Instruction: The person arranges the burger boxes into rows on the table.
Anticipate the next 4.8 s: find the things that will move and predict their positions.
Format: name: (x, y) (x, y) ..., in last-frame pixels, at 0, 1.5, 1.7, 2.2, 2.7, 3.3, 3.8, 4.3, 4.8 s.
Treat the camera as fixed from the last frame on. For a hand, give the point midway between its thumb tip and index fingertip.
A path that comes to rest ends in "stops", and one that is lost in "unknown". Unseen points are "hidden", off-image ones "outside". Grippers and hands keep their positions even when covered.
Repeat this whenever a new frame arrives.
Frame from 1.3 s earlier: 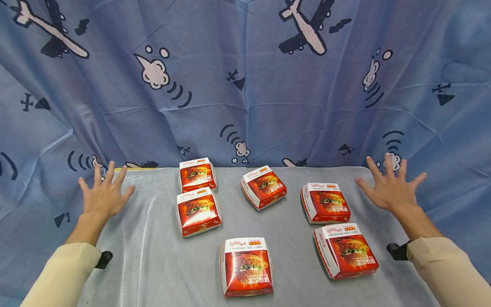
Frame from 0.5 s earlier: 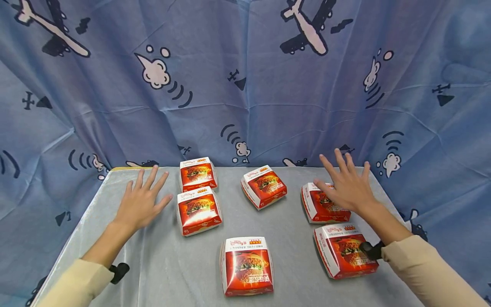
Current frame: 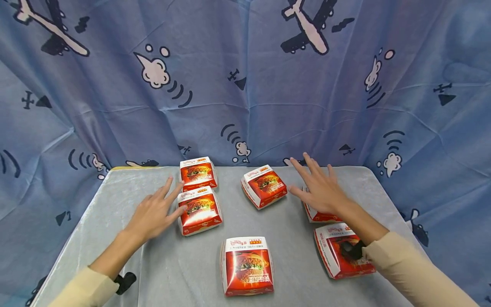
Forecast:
red and white burger box: (199, 211) (200, 212) (201, 214) (200, 217) (200, 221) (198, 225) stops
left hand: (194, 194) (200, 207) (201, 208) (202, 210) (200, 213) stops
right hand: (298, 172) (235, 202) (232, 209) (225, 226) (226, 227) (224, 223) (220, 234) (220, 235) (221, 238)

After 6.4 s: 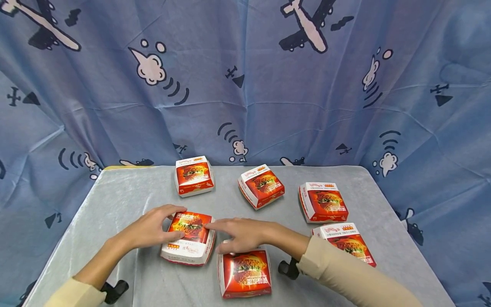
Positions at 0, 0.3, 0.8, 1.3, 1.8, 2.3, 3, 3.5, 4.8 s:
red and white burger box: (189, 238) (188, 240) (187, 243) (185, 245) stops
red and white burger box: (194, 175) (194, 175) (194, 175) (194, 175) (194, 175) (194, 175) (194, 175) (194, 175) (199, 185)
left hand: (195, 221) (194, 222) (191, 227) (190, 228) (190, 228) (190, 190) (192, 177) (193, 177) (198, 184)
right hand: (219, 236) (218, 236) (216, 239) (215, 241) (215, 240) (225, 204) (228, 179) (220, 180) (219, 192)

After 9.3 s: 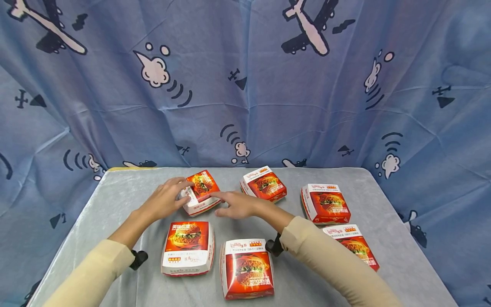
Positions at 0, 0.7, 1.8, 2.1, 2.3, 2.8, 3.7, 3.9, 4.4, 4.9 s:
left hand: (201, 191) (200, 190) (198, 189) (198, 189) (198, 189) (197, 189) (218, 194) (233, 211) (246, 242) (248, 252)
right hand: (220, 203) (220, 203) (222, 200) (222, 199) (221, 200) (221, 200) (249, 208) (256, 217) (263, 236) (264, 242)

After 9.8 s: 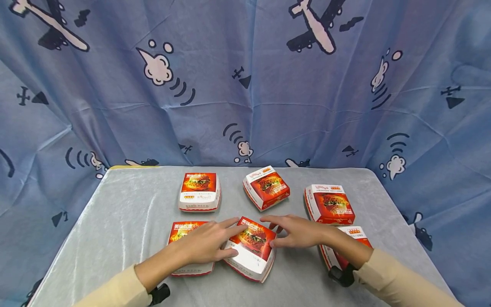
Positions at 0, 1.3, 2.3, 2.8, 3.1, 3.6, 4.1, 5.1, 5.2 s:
red and white burger box: (266, 188) (266, 188) (266, 188) (266, 188) (266, 188) (266, 188) (265, 188) (255, 193) (255, 193)
left hand: (251, 239) (251, 234) (248, 235) (249, 215) (249, 202) (246, 190) (250, 188) (252, 193) (252, 195)
right hand: (272, 230) (271, 226) (269, 225) (274, 204) (280, 190) (285, 182) (281, 184) (270, 188) (270, 188)

